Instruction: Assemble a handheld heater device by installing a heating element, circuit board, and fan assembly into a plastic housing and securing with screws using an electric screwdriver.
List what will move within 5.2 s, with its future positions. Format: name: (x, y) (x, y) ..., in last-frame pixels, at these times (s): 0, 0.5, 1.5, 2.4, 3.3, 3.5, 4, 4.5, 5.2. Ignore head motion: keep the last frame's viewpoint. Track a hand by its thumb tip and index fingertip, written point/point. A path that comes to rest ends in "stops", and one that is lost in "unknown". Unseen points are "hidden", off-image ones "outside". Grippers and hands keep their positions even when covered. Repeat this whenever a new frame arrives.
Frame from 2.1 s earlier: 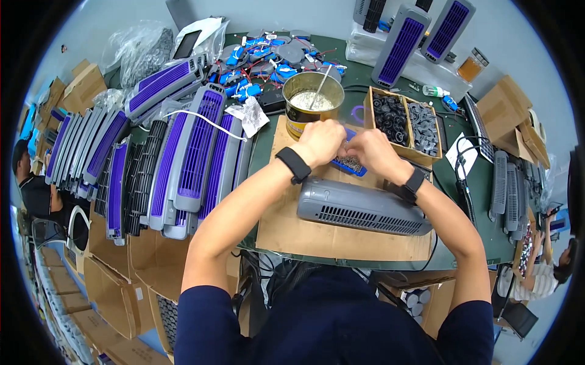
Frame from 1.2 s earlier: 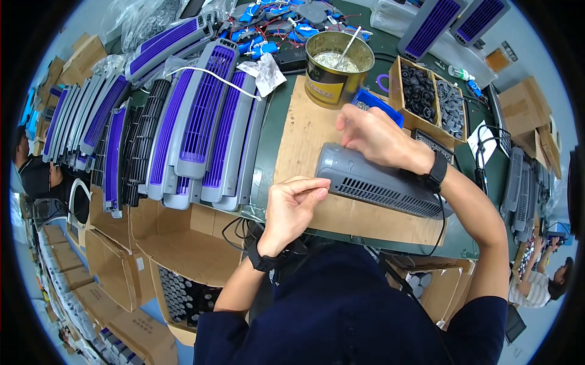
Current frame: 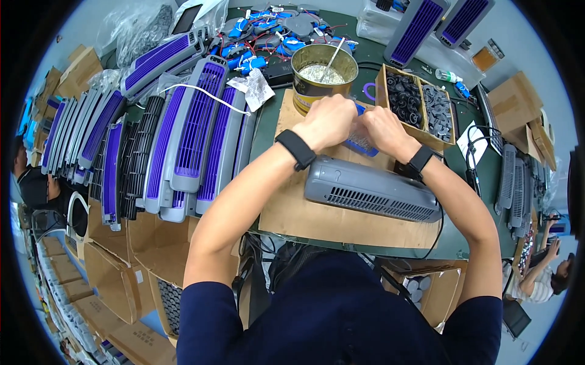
left hand: (345, 126)/(346, 121) (348, 131)/(342, 125) (367, 203)/(367, 200) (373, 178)/(363, 177) (342, 126)/(342, 124) (343, 130)/(342, 125) (347, 120)/(349, 120) (422, 162)/(428, 161) (426, 177)/(430, 175)
right hand: (365, 131)/(368, 130) (372, 132)/(367, 129) (398, 172)/(400, 163) (390, 150)/(387, 147) (371, 131)/(367, 126) (401, 136)/(395, 126) (429, 221)/(436, 216) (424, 221)/(433, 224) (419, 219)/(430, 223)

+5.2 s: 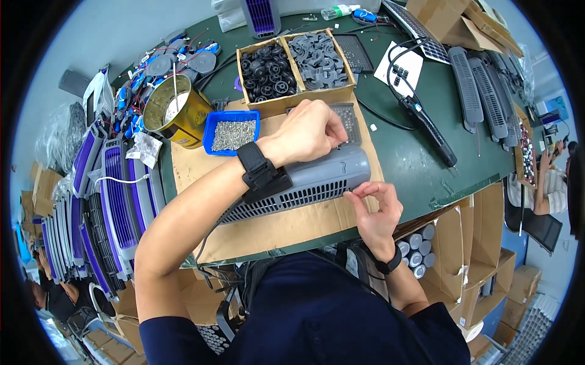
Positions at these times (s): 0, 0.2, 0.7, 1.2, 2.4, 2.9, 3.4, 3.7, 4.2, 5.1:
gray tower fan unit with purple grille: (292, 184) (292, 184) (292, 184) (284, 184) (288, 193) (287, 187) (289, 186) (290, 185) (275, 191) (279, 188)
black electric screwdriver: (430, 130) (430, 130) (430, 130) (436, 123) (404, 195) (377, 210) (284, 228) (280, 238) (245, 240) (185, 262)
left hand: (333, 141)/(339, 137) (336, 144)/(340, 139) (333, 146)/(345, 140) (292, 212)/(295, 156) (317, 181)/(331, 149) (253, 219)/(255, 168) (253, 215)/(258, 173) (254, 208)/(261, 175) (236, 234)/(224, 193) (243, 227)/(231, 193)
right hand: (350, 192)/(364, 191) (350, 194)/(365, 190) (363, 185)/(377, 176) (419, 117)/(423, 105) (436, 219)/(382, 176) (470, 261)/(364, 173) (273, 261)/(275, 194) (261, 241)/(269, 224) (311, 291)/(211, 214) (178, 294)/(182, 242)

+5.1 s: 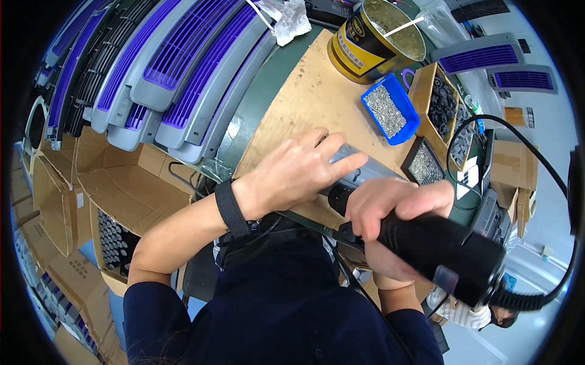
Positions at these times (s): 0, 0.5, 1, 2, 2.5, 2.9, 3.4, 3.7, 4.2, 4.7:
gray tower fan unit with purple grille: (364, 178) (371, 180) (373, 182) (355, 191) (353, 191) (359, 188) (348, 185) stops
black electric screwdriver: (420, 245) (420, 252) (446, 244) (482, 203) (479, 216) (502, 213) (469, 177) (466, 192) (467, 181) (464, 187)
left hand: (318, 185)/(362, 157) (321, 185)/(361, 158) (310, 190)/(355, 157) (345, 215)/(377, 175) (341, 214)/(378, 175) (323, 202)/(360, 145) (319, 202)/(348, 156) (320, 194)/(347, 159) (318, 199)/(351, 159) (321, 187)/(346, 161)
right hand: (440, 291)/(409, 211) (390, 241)/(399, 229) (416, 247)/(425, 221) (507, 229)/(482, 183) (500, 244)/(470, 199) (531, 251)/(518, 184) (495, 200)/(442, 150) (444, 182)/(441, 172) (503, 213)/(456, 155) (491, 213)/(447, 168)

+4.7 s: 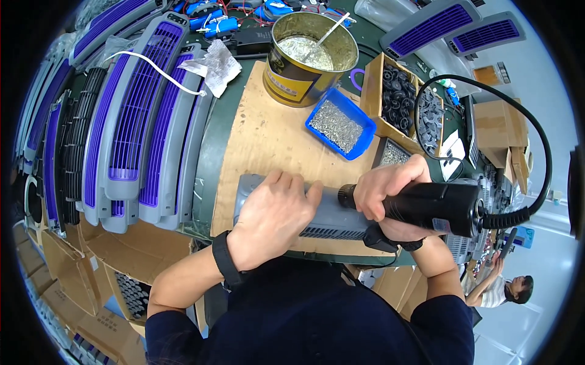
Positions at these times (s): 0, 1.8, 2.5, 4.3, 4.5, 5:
gray tower fan unit with purple grille: (320, 212) (303, 220) (337, 214) (373, 236) (386, 245) (415, 294)
black electric screwdriver: (416, 204) (333, 206) (498, 169) (427, 203) stops
left hand: (292, 218)/(307, 190) (286, 236)/(276, 169) (279, 235)/(266, 174) (334, 202)/(319, 187) (360, 210)/(341, 196) (405, 284)/(403, 251)
right hand: (452, 228)/(396, 186) (263, 220)/(271, 188) (498, 165)/(494, 146) (427, 255)/(425, 238) (437, 262)/(435, 249) (452, 330)/(458, 313)

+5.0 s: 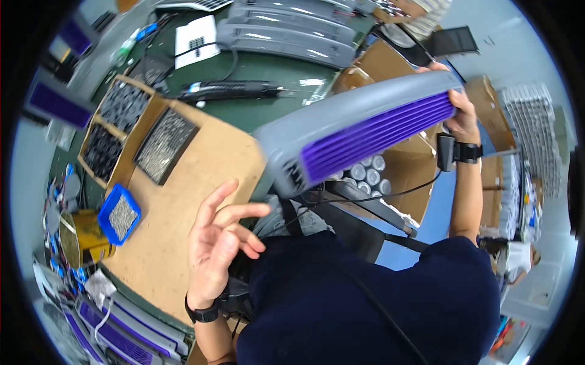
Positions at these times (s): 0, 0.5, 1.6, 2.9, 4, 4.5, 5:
gray tower fan unit with purple grille: (361, 128) (430, 162) hidden hidden hidden hidden hidden
gray vented housing half shell: (285, 44) (285, 44) (285, 44) (189, 186) (195, 206) stops
black cylindrical fan rotor: hidden hidden hidden outside (168, 268) (176, 255) (173, 264)
left hand: (230, 230)/(230, 181) (214, 208)/(214, 196) (276, 208)/(271, 200) (137, 362)/outside (141, 288)/(131, 271) (140, 280)/(139, 266) (132, 279)/(137, 271)
right hand: (452, 90)/(430, 66) (435, 155)/(446, 151) (394, 133)/(399, 129) (169, 209)/(169, 210) (207, 224)/(200, 220) (207, 194)/(218, 218) (201, 207)/(217, 236)

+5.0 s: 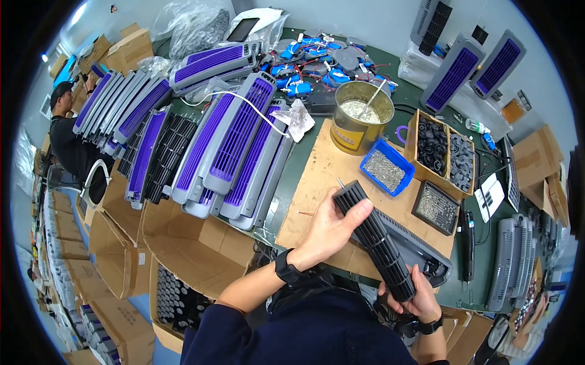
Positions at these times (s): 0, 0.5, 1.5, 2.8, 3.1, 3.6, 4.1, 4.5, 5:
black cylindrical fan rotor: (375, 241) (320, 210) (316, 201) (329, 195) (329, 196) (329, 196) (330, 197) (325, 193) (347, 193)
thin metal grease applicator stick: (373, 98) (373, 98) (363, 108) (384, 122) (382, 127) (394, 124) (392, 128) (398, 111) (389, 111)
left hand: (371, 206)/(359, 198) (301, 142)/(332, 165) (308, 149)/(334, 168) (340, 169)/(339, 149) (341, 170)/(338, 148) (346, 174)/(338, 150) (348, 177)/(337, 149) (342, 176)/(336, 156) (312, 167)/(329, 157)
right hand: (417, 260)/(387, 270) (411, 98)/(410, 92) (370, 90)/(369, 104) (447, 112)/(430, 120) (448, 118)/(432, 125) (459, 121)/(442, 126) (459, 125)/(442, 129) (429, 118)/(417, 115) (397, 243)/(393, 207)

